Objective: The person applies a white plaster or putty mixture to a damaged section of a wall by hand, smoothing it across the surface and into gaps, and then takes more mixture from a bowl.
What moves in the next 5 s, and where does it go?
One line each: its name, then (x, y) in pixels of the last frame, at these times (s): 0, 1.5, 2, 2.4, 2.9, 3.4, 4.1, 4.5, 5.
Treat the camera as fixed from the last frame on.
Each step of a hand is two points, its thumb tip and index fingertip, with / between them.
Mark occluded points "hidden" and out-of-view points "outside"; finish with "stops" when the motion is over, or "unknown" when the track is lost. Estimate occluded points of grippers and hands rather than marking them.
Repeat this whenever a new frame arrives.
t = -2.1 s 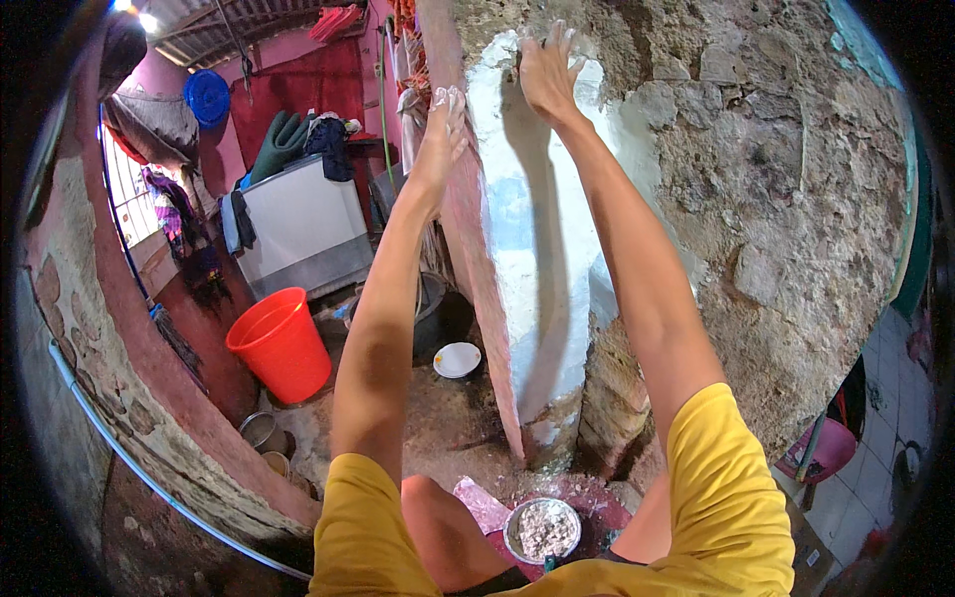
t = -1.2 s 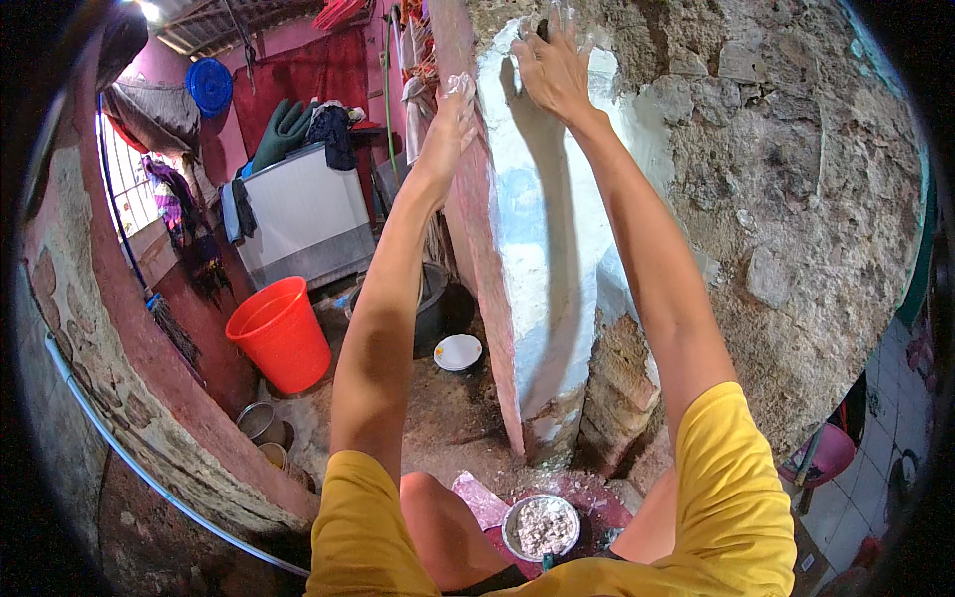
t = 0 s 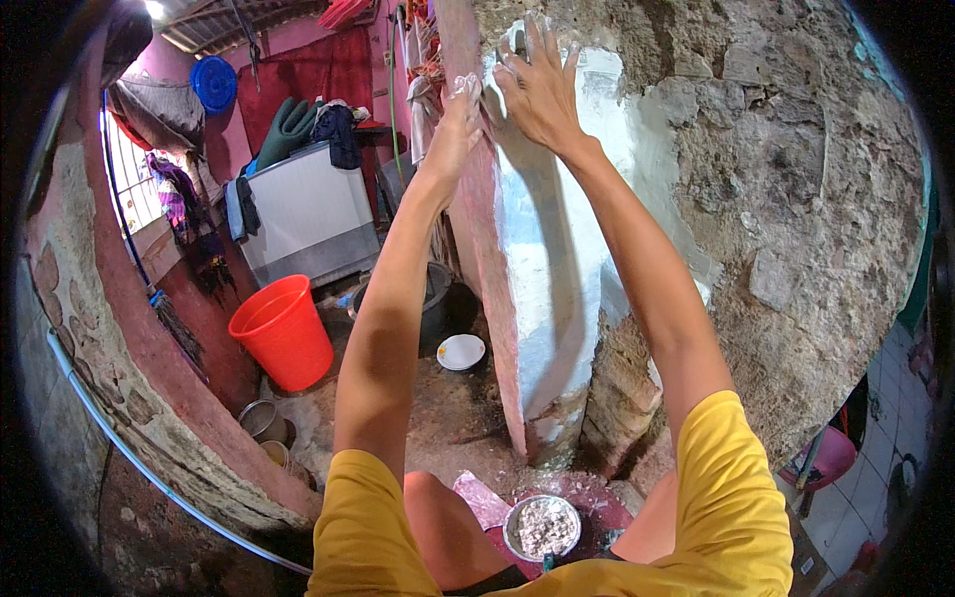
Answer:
right hand: (502, 71)/(508, 36) (505, 58)/(527, 25) (499, 55)/(537, 26) (501, 62)/(535, 33) (493, 71)/(529, 35) (472, 88)/(504, 47) (484, 95)/(506, 49) (491, 96)/(497, 56) (506, 86)/(502, 60)

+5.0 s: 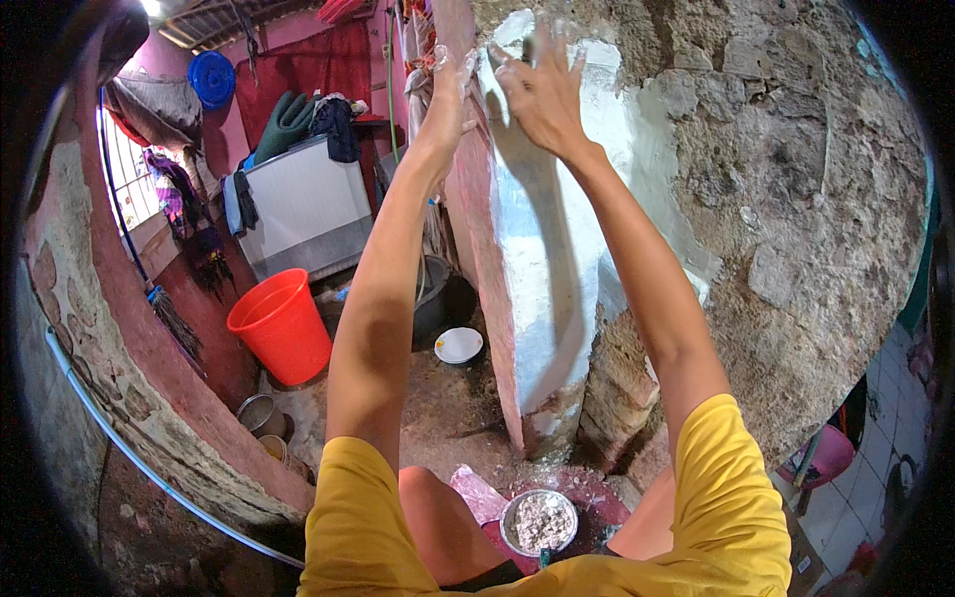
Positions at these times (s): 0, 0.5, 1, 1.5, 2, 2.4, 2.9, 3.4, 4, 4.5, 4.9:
right hand: (497, 78)/(494, 52) (512, 81)/(512, 45) (525, 78)/(516, 39) (526, 76)/(520, 46) (516, 70)/(509, 47) (516, 78)/(516, 46) (519, 80)/(520, 40) (524, 81)/(523, 46) (521, 86)/(540, 40) (504, 109)/(499, 69) (519, 84)/(512, 46)

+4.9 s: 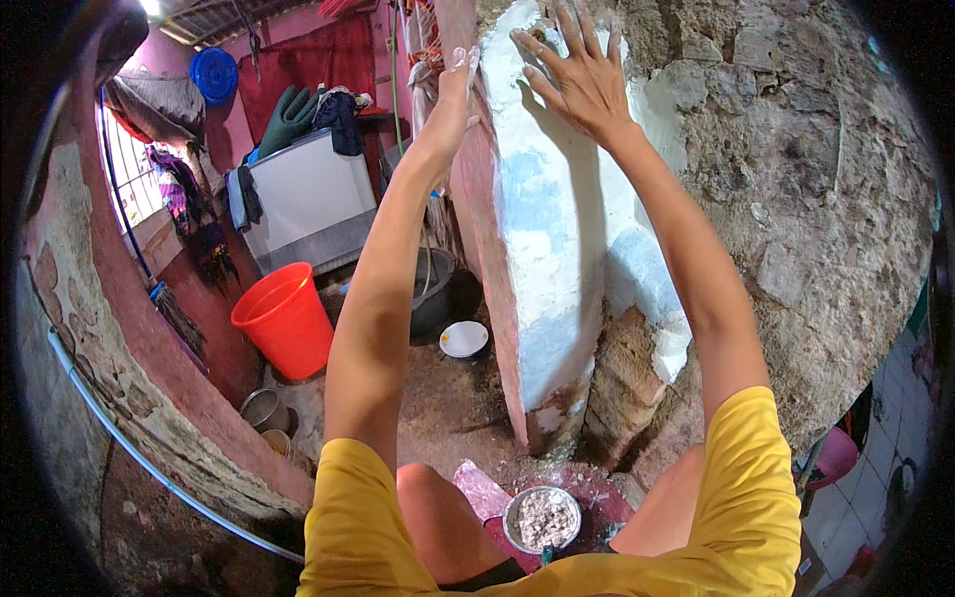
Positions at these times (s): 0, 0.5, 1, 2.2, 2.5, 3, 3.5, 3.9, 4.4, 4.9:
right hand: (521, 75)/(513, 35) (504, 67)/(509, 30) (503, 67)/(507, 34) (525, 63)/(530, 29) (531, 60)/(518, 33) (544, 50)/(542, 27) (513, 74)/(518, 34) (495, 75)/(501, 37) (519, 71)/(532, 29) (514, 67)/(524, 25)

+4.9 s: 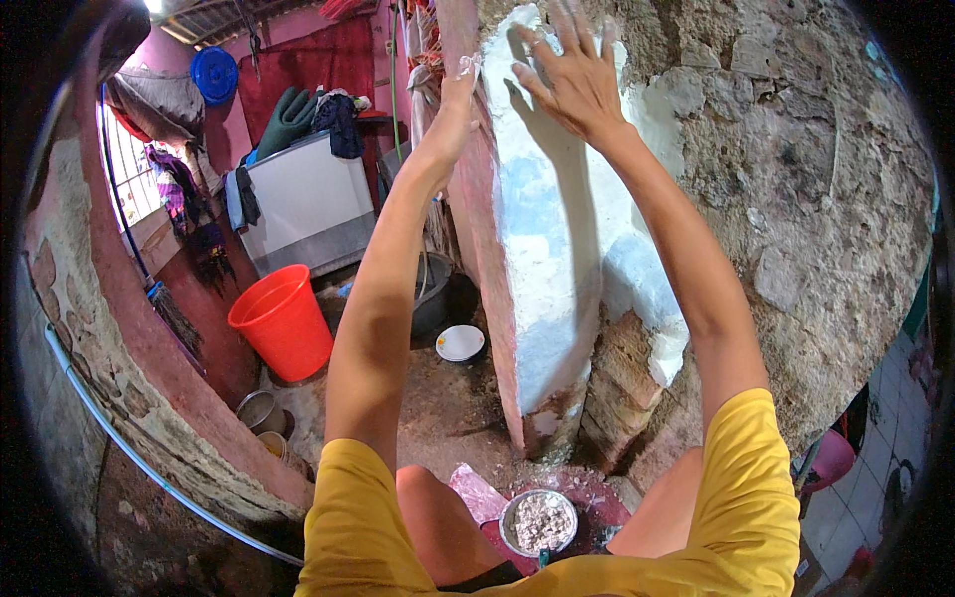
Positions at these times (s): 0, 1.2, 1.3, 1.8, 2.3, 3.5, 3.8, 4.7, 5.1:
right hand: (519, 72)/(530, 30) (531, 68)/(537, 28) (526, 69)/(529, 30) (529, 65)/(539, 31) (563, 37)/(554, 25) (532, 41)/(533, 23) (529, 43)/(532, 28) (511, 48)/(519, 18) (506, 75)/(505, 38)

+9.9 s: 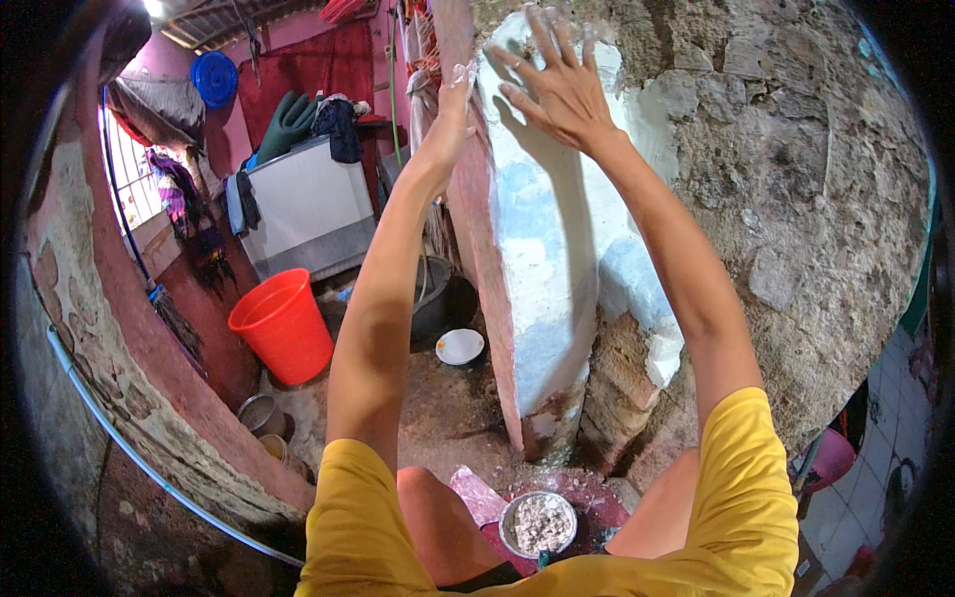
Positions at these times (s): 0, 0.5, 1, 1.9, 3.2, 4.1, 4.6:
left hand: (458, 76)/(459, 74) (460, 76)/(462, 74) (462, 74)/(466, 74) (461, 73)/(468, 73) (435, 85)/(451, 82) (424, 374)/(432, 373) (418, 349)/(432, 347)
right hand: (504, 89)/(491, 49) (508, 82)/(503, 34) (495, 83)/(500, 40) (478, 103)/(487, 56) (482, 126)/(476, 91) (550, 524)/(551, 522) (559, 524)/(563, 515)

